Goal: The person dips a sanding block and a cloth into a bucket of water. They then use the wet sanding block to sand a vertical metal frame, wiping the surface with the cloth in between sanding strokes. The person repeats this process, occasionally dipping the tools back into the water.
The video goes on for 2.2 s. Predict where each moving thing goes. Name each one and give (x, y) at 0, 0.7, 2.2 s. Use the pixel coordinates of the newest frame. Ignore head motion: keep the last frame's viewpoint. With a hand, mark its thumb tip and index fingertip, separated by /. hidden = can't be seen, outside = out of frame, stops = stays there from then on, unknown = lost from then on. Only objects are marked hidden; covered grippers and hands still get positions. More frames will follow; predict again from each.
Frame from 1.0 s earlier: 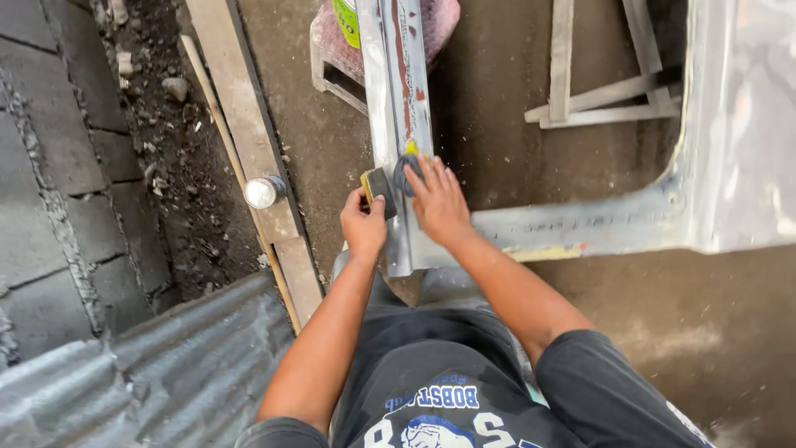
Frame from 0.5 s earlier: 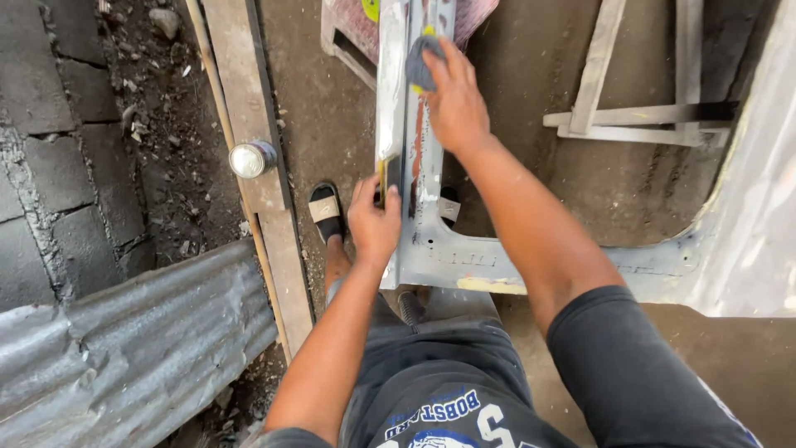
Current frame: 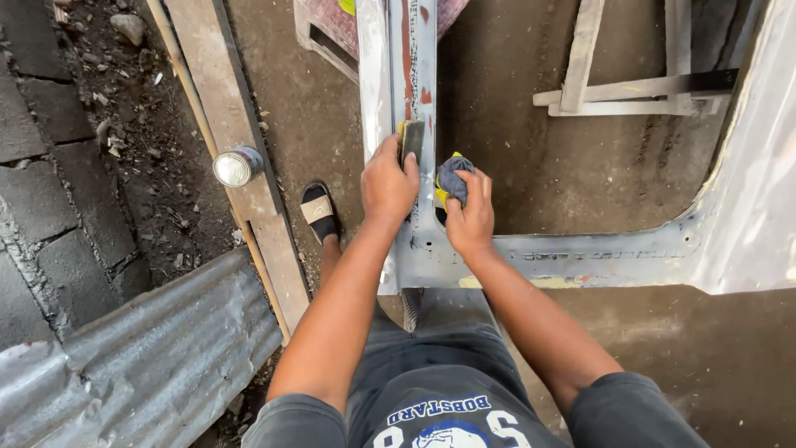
yellow and dark gray sanding block: (410, 142) (421, 151) (418, 95)
left hand: (408, 153)/(395, 134) (422, 157)/(403, 132) (424, 107)/(400, 76)
right hand: (457, 198)/(462, 176) (420, 223)/(440, 205) (443, 104)/(438, 125)

